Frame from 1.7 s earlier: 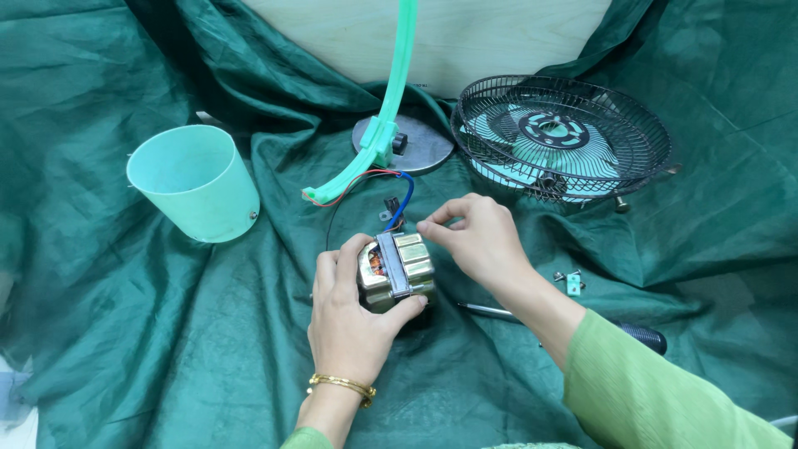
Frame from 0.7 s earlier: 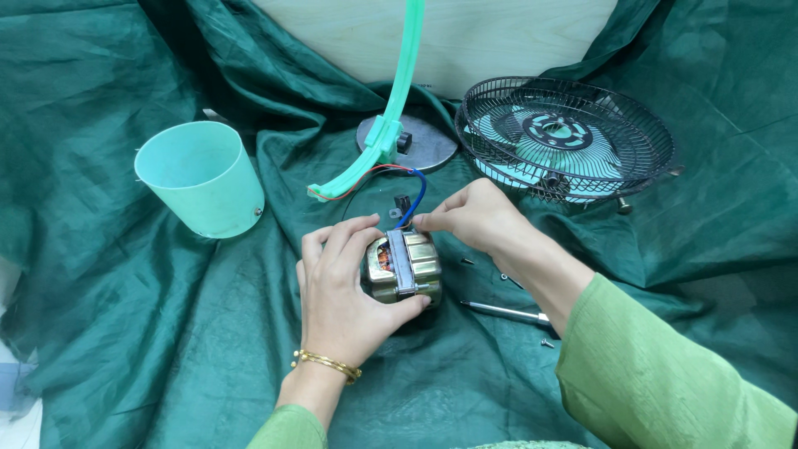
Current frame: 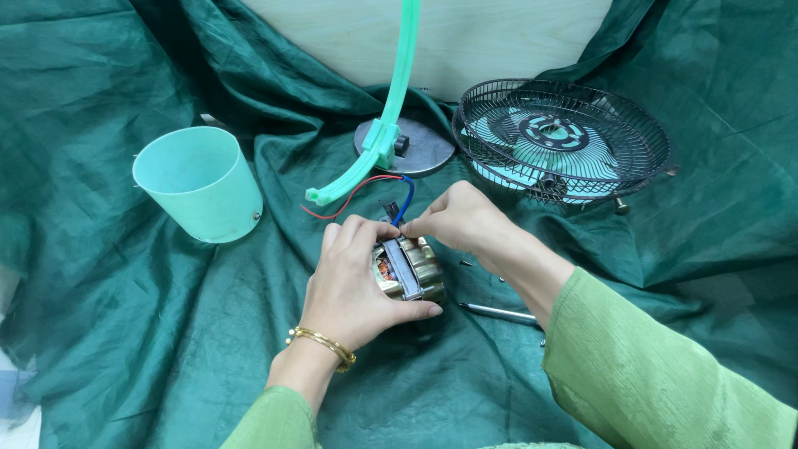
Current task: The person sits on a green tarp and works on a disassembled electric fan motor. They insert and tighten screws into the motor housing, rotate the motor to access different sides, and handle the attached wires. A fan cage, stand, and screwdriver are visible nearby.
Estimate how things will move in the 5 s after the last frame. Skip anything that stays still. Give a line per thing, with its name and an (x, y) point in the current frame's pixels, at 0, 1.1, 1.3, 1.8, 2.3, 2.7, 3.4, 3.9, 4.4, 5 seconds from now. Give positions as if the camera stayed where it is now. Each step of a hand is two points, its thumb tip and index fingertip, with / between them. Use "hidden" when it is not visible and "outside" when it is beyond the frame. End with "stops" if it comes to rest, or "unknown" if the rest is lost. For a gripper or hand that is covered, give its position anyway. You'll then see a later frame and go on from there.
left hand: (431, 314)/(394, 240) (421, 282)/(378, 252) (420, 280)/(377, 250) stops
right hand: (408, 233)/(415, 235) (416, 226)/(412, 236) (429, 231)/(412, 234) (427, 232)/(416, 228) (415, 227)/(413, 235) (404, 235)/(424, 237) (401, 230)/(412, 229) (408, 234)/(403, 223) (407, 235)/(407, 226) (407, 230)/(403, 220)

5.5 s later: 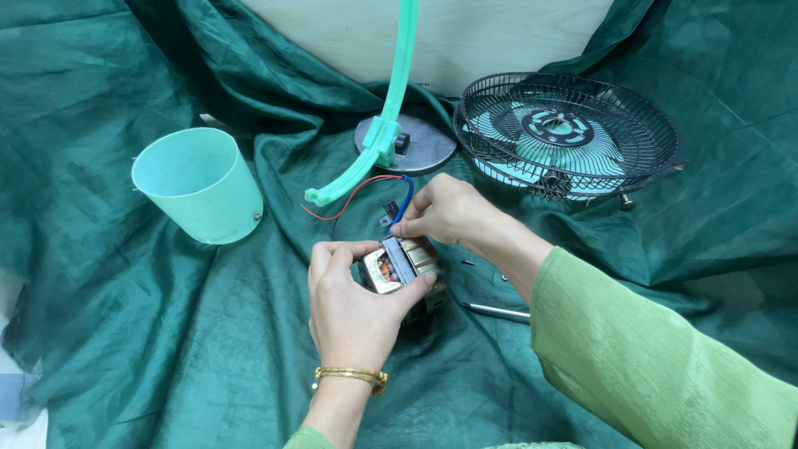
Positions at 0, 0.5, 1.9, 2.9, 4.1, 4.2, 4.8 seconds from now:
right hand: (395, 235)/(406, 231) (397, 229)/(413, 235) (413, 236)/(417, 232) stops

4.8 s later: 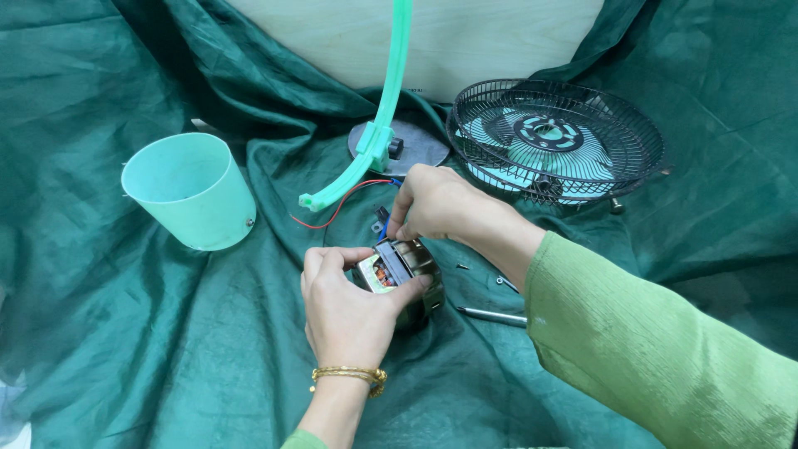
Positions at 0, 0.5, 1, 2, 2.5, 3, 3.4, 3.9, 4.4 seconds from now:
left hand: (422, 282)/(368, 265) (376, 248)/(383, 224) (369, 250)/(384, 234) (376, 254)/(389, 244) stops

